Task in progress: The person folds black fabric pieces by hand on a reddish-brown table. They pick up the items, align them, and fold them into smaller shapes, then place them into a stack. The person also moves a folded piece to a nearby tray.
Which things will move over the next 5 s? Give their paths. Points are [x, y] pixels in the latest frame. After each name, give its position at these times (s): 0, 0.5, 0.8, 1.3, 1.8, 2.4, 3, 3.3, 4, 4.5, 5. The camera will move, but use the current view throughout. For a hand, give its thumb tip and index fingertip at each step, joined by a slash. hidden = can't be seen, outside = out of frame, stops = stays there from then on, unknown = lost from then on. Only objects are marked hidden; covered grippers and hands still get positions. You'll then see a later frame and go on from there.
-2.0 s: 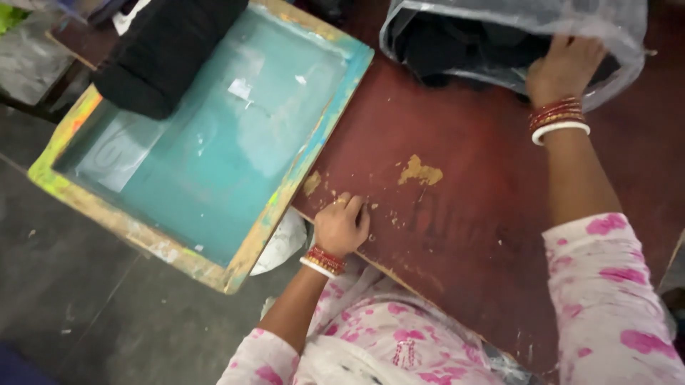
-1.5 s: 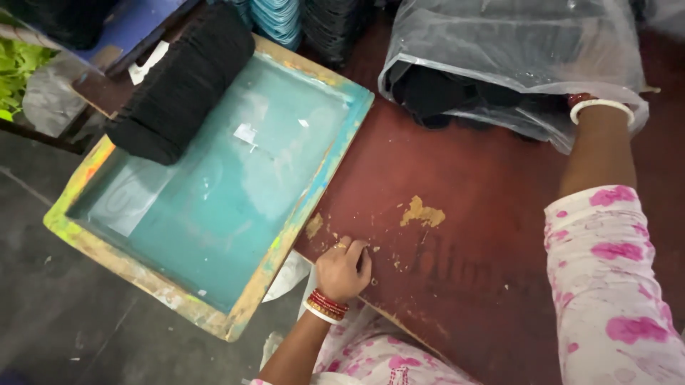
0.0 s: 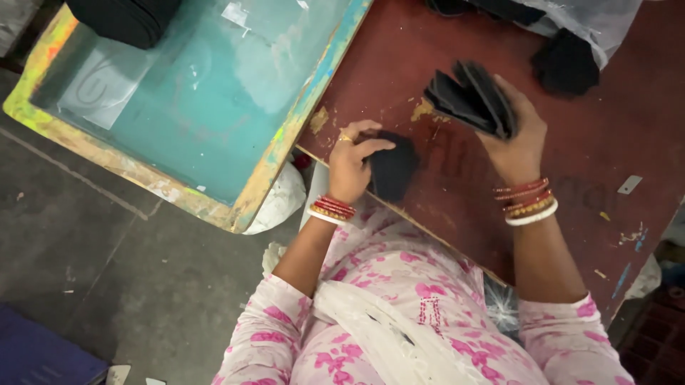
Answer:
large stack of black fabric pieces: [471, 99] [410, 144] [399, 142] [394, 140] [384, 128] [389, 131] [389, 129] [389, 137] [387, 131] [380, 130] [391, 134]
left hand: [369, 156]/[390, 143] [361, 147]/[374, 120] [373, 162]/[368, 128] [371, 164]/[373, 137] [364, 156]/[360, 138] [368, 161]/[360, 135] [372, 160]/[365, 132] [371, 161]/[369, 133] [364, 156]/[365, 135] [360, 157]/[366, 138] [369, 159]/[371, 135]
right hand: [474, 126]/[495, 80] [436, 168]/[420, 132] [451, 172]/[421, 139] [422, 164]/[447, 136] [484, 146]/[498, 145] [427, 152]/[444, 150] [438, 144]/[456, 114] [407, 152]/[406, 130] [501, 156]/[509, 149] [442, 166]/[448, 160] [487, 140]/[480, 133]

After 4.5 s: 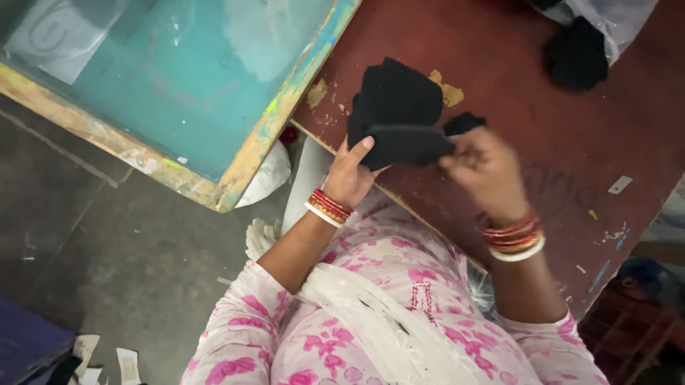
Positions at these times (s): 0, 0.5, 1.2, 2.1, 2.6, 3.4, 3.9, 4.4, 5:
large stack of black fabric pieces: [394, 112] [404, 118] [397, 133] [384, 144] [365, 149] [403, 144] [415, 164] [409, 164] [409, 162]
left hand: [370, 139]/[376, 120] [379, 142]/[382, 117] [392, 153]/[387, 125] [374, 151]/[371, 132] [348, 157]/[348, 137] [383, 160]/[381, 133] [386, 171]/[393, 143] stops
right hand: [454, 156]/[462, 151] [499, 134]/[493, 127] [420, 155]/[419, 133] [466, 84]/[465, 72] [446, 88]/[450, 67] [472, 143]/[466, 115] [432, 157]/[462, 77] [432, 206]/[412, 155] [440, 168]/[429, 131]

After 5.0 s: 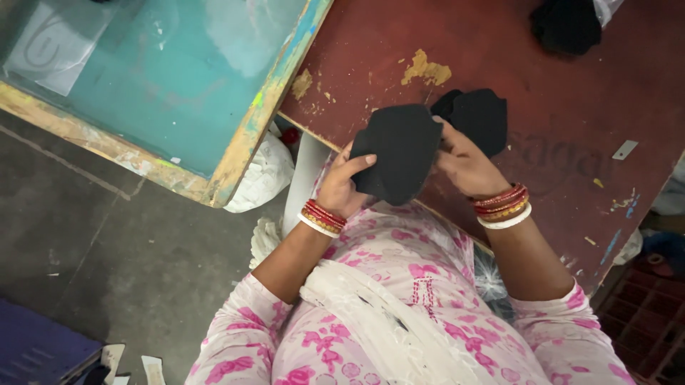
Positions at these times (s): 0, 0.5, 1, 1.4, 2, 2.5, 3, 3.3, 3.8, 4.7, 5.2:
large stack of black fabric pieces: [396, 153] [390, 148] [328, 115] [363, 123] [386, 127] [370, 138] [372, 144] [367, 146] [369, 148] [395, 140] [381, 137]
left hand: [372, 159]/[383, 135] [369, 157]/[382, 128] [312, 132]/[320, 111] [340, 137]/[344, 116] [379, 147]/[371, 123] [365, 141]/[364, 124] [391, 176]/[387, 142] [372, 155]/[376, 133] [391, 159]/[398, 136] [378, 166]/[403, 144] [370, 151]/[379, 118]
right hand: [427, 156]/[415, 120] [408, 189]/[401, 126] [449, 158]/[458, 110] [499, 114]/[487, 101] [437, 114]/[441, 97] [445, 137]/[470, 97] [404, 166]/[399, 148] [475, 138]/[493, 116] [404, 154]/[423, 129] [393, 181]/[403, 141] [483, 140]/[504, 114]

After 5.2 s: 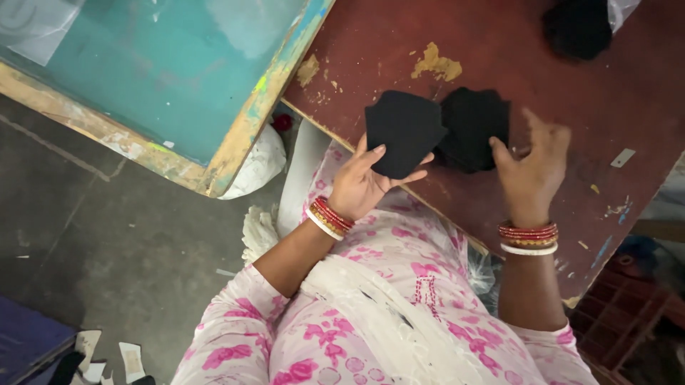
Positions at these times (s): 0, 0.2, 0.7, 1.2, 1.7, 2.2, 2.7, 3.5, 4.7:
large stack of black fabric pieces: [405, 133] [412, 133] [482, 120] [488, 120] stops
small bunch of black fabric pieces: [577, 28] [577, 28] [577, 28] [574, 33] [580, 54] [432, 122] [419, 122] [417, 128] [520, 101]
left hand: [380, 147]/[390, 113] [389, 150]/[400, 117] [392, 158]/[391, 127] [408, 147]/[415, 122] [412, 150]/[420, 129] [406, 145]/[410, 144] [399, 151]/[406, 127] [396, 146]/[404, 128] [434, 185]/[446, 162]
right hand: [493, 140]/[517, 114] [476, 141]/[491, 126] [509, 119]/[520, 104] [600, 37]/[595, 22] [585, 33]/[581, 26] [440, 133]/[452, 83] [413, 169]/[430, 140] [461, 145]/[478, 137] [498, 121]/[506, 103]

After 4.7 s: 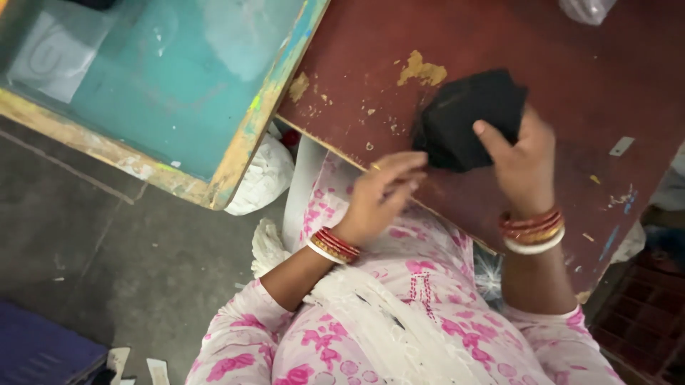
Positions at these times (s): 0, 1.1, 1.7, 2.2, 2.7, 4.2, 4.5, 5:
large stack of black fabric pieces: [452, 134] [456, 127] [459, 130] [428, 144] [428, 133] [423, 126] [427, 140] [429, 138]
left hand: [420, 190]/[429, 167] [427, 155]/[416, 126] [420, 152]/[407, 102] [430, 154]/[402, 77] [437, 147]/[423, 72] [426, 147]/[397, 77] [424, 151]/[409, 79] [426, 151]/[420, 95]
right hand: [475, 125]/[483, 106] [454, 130]/[478, 102] [466, 145]/[490, 102] [446, 158]/[461, 97] [430, 149]/[465, 73] [424, 147]/[458, 68] [432, 142]/[453, 74] [427, 147]/[446, 98]

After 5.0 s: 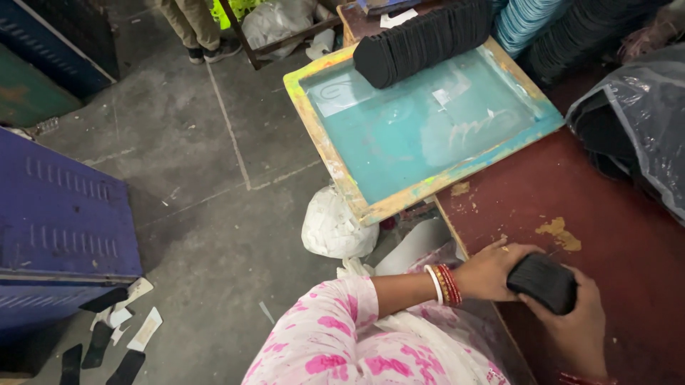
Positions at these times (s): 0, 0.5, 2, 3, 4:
large stack of black fabric pieces: [542, 282] [541, 280] [342, 58] stops
left hand: [522, 297]/[542, 251] [520, 295]/[532, 250] [410, 261]/[417, 251] [397, 251]/[405, 232] [396, 255]/[405, 249]
right hand: [523, 295]/[563, 269] [522, 293]/[570, 270] [344, 70]/[363, 46] [337, 66]/[348, 24] [493, 163]/[512, 143]

